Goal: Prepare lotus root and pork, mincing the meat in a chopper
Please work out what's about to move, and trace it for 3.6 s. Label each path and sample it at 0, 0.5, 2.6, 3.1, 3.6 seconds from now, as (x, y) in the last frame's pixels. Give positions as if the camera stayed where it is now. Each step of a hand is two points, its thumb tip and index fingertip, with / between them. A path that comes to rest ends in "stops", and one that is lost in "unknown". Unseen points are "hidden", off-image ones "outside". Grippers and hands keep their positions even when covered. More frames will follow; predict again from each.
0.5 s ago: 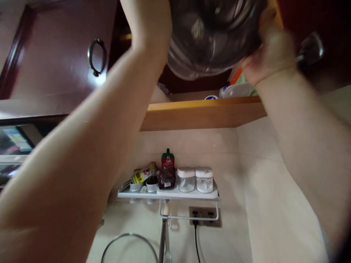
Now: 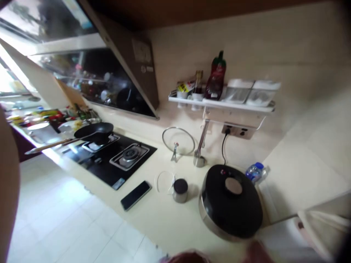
smoky translucent chopper lid: outside (134, 183) (151, 214) (95, 206) (102, 202)
clear chopper bowl: outside (132, 196) hidden (157, 216) (157, 216)

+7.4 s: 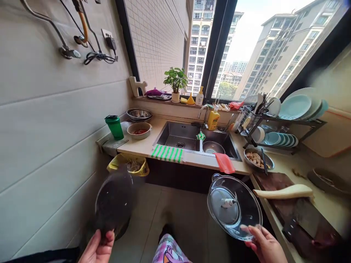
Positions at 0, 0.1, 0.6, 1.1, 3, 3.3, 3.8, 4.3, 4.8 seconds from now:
smoky translucent chopper lid: (115, 200) (121, 187) (159, 127) (169, 131) (193, 125) (194, 124) (198, 127) (197, 124) (202, 128)
clear chopper bowl: (234, 206) (225, 186) (187, 134) (185, 137) (187, 126) (187, 126) (187, 126) (187, 126) (186, 133)
chopper blade with white shaft: (229, 203) (219, 182) (187, 134) (186, 135) hidden hidden (188, 121) (188, 121) (187, 130)
left hand: (104, 234)/(103, 226) (113, 216)/(113, 208) (154, 136)/(153, 132) (166, 137)/(164, 136) (190, 127)/(190, 126) (196, 130)/(198, 126) (198, 125)/(198, 123) (197, 127)/(194, 125) (190, 136)/(189, 135)
right hand: (246, 226)/(249, 228) (235, 199)/(237, 202) (192, 137)/(192, 138) (189, 141)/(190, 142) (198, 121)/(194, 125) (198, 124)/(196, 126) (201, 122)/(201, 123) (197, 123)/(199, 122) (203, 127)/(205, 127)

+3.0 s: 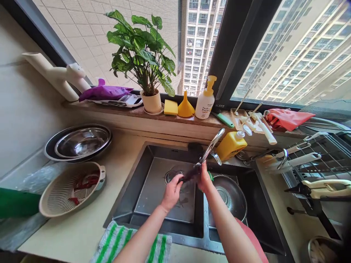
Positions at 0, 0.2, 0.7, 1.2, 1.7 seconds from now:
smoky translucent chopper lid: (191, 174) (192, 173) (202, 175) (199, 166) (209, 182)
left hand: (184, 184)/(184, 178) (198, 203)/(201, 187) (201, 166)/(201, 161) (198, 173)/(193, 163) (185, 178)/(184, 177)
right hand: (201, 162)/(192, 165) (200, 170)/(197, 171) (208, 169)/(208, 163) (200, 168)/(203, 159) (214, 183)/(216, 175)

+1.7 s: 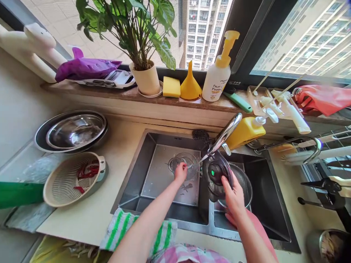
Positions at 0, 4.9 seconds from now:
smoky translucent chopper lid: (217, 174) (229, 184)
clear chopper bowl: (183, 167) (189, 181)
chopper blade with white shaft: (183, 167) (167, 171)
left hand: (190, 166)/(188, 166) (177, 173)/(175, 174)
right hand: (223, 177)/(225, 166) (180, 185)/(182, 184)

